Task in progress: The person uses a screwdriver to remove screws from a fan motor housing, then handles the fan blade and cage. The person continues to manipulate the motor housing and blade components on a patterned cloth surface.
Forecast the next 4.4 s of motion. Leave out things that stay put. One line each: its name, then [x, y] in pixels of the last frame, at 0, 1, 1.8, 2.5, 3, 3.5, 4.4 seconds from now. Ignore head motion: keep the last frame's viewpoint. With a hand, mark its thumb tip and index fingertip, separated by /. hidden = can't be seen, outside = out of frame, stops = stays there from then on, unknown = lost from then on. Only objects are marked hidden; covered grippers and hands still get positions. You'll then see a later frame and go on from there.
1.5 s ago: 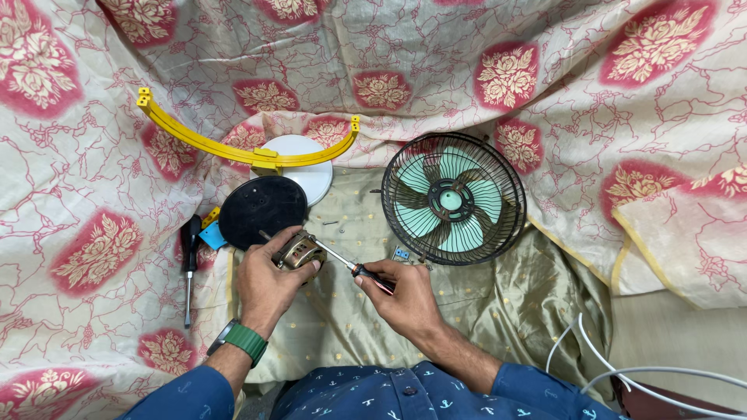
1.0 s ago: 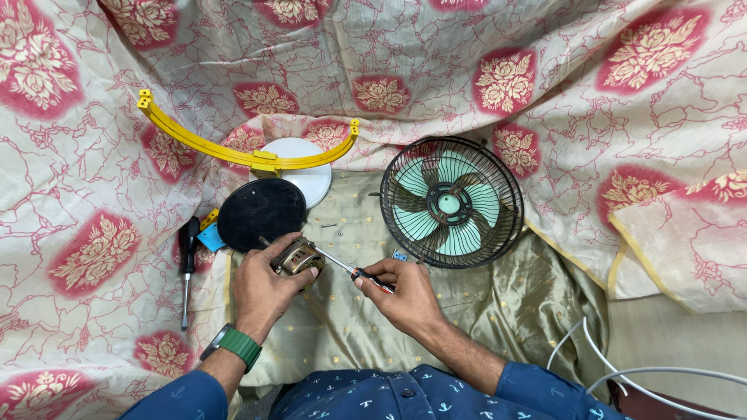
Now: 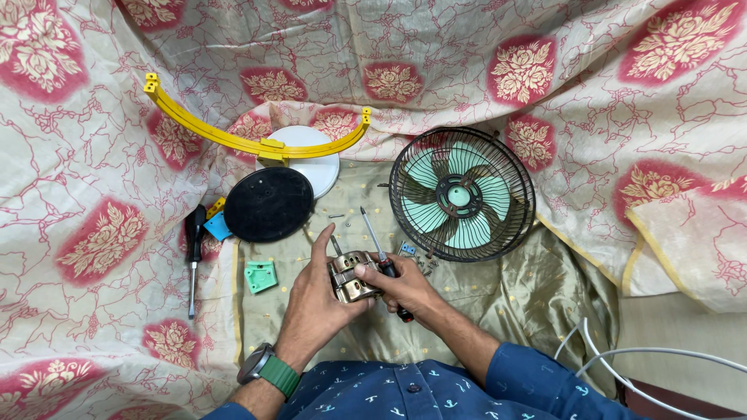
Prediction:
metal fan motor: [354, 276] [352, 273] [354, 252] [335, 248] [321, 254] [340, 278] [345, 281]
screwdriver with black and red handle: [384, 261] [388, 264] [402, 250] [399, 251] [455, 268] [465, 275] [403, 270]
left hand: [369, 302]/[328, 223] [367, 280]/[342, 254] [365, 255]/[341, 234] [343, 240]/[325, 230] [343, 268]/[302, 244] [355, 297]/[329, 258] [359, 310]/[329, 250]
right hand: [359, 268]/[362, 262] [377, 248]/[371, 280] [387, 240]/[386, 266] [390, 252]/[379, 247] [433, 257]/[441, 272] [442, 268]/[441, 277] [393, 274]/[405, 250]

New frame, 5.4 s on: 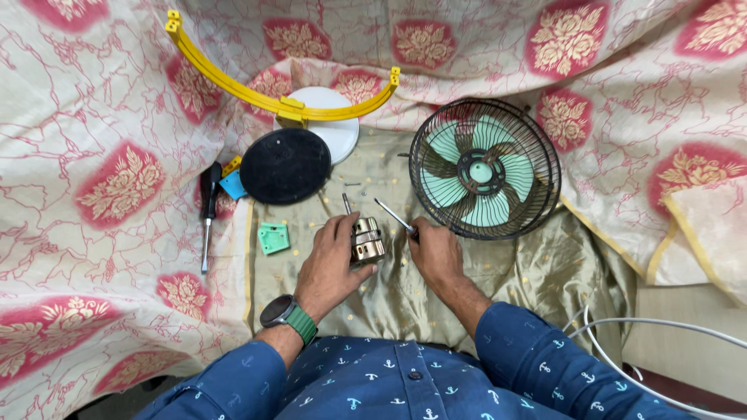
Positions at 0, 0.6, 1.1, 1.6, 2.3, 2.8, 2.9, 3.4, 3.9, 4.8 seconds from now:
metal fan motor: [365, 240] [368, 240] [369, 239] [369, 238] [370, 240] [368, 237] [367, 236] [357, 222] [359, 240] [358, 241]
screwdriver with black and red handle: [409, 228] [410, 233] [408, 234] [408, 236] [408, 240] [418, 231] [418, 231] [430, 227] [420, 224] [408, 227]
left hand: [374, 270]/[356, 214] [372, 267]/[357, 211] [368, 265]/[360, 211] [369, 265]/[362, 212] [378, 264]/[364, 218] [383, 261]/[364, 217] [383, 260]/[361, 218] [376, 220]/[351, 202] [383, 247]/[354, 220] [385, 266]/[356, 230]
right hand: [410, 235]/[414, 227] [397, 246]/[400, 244] [400, 247]/[392, 236] [396, 246]/[391, 239] [394, 250]/[391, 243] [397, 246]/[399, 241] [396, 243]/[399, 240] [400, 227]/[398, 220] [393, 232]/[389, 225] [381, 246]/[384, 237]

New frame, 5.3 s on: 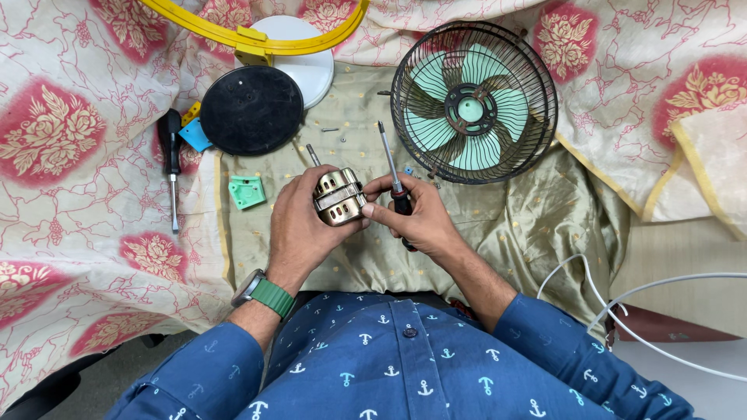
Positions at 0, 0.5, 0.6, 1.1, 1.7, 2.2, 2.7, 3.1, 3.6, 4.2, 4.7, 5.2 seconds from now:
metal fan motor: [338, 197] [340, 197] [340, 197] [343, 201] [326, 209] stops
screwdriver with black and red handle: [397, 188] [396, 191] [397, 191] [400, 187] [430, 218] [466, 209] [469, 210] [468, 205] [436, 217] [385, 176] [335, 147] [347, 136]
small silver nut: [342, 140] [342, 140] [342, 140] [342, 140] [342, 140] [342, 140] [342, 140] [342, 140] [342, 140] [342, 140] [338, 149] [334, 157]
left hand: [365, 221]/[334, 172] [358, 226]/[337, 168] [359, 224]/[337, 168] [362, 231]/[341, 174] [338, 235]/[320, 187] [341, 216]/[309, 181] [337, 215]/[312, 185] [339, 216]/[313, 186] [338, 216]/[312, 187] [338, 215]/[313, 185] [339, 221]/[315, 189] [340, 222]/[318, 188]
right hand: [365, 210]/[369, 194] [366, 212]/[367, 195] [366, 211]/[369, 193] [368, 207]/[374, 190] [409, 207]/[418, 231] [441, 197]/[438, 192] [445, 196]/[442, 186] [443, 194]/[438, 187] [426, 214]/[423, 202] [371, 175]/[371, 168] [335, 150]/[334, 145] [339, 144]/[337, 142]

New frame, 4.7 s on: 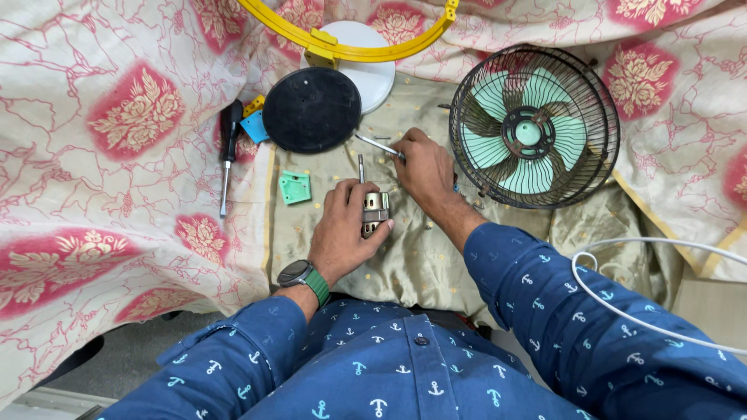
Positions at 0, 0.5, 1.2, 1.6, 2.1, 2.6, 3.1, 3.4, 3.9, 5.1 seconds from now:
metal fan motor: [373, 213] [375, 213] [373, 206] [377, 201] [398, 187] stops
screwdriver with black and red handle: [394, 153] [409, 145] [417, 180] [421, 188] [448, 190] [455, 193] [448, 194] [448, 192] [446, 191] [436, 198]
small silver nut: [400, 158] [396, 163] [391, 192] [395, 197] [419, 193] [424, 199] [414, 196] hidden hidden hidden
left hand: [389, 224]/[373, 190] [390, 225]/[375, 189] [399, 221]/[371, 183] [396, 219]/[375, 182] [399, 217]/[407, 173] [387, 211]/[407, 149] [385, 199]/[409, 159] [395, 200]/[410, 166] [395, 205]/[402, 186] [394, 205]/[402, 187]
right hand: [394, 156]/[394, 151] [400, 151]/[398, 149] [397, 187]/[398, 184] [399, 195]/[401, 191] [422, 192]/[425, 190] [426, 194]/[426, 190] [419, 195]/[418, 189] [418, 193]/[420, 190] [417, 191]/[419, 189] [414, 199]/[420, 193]

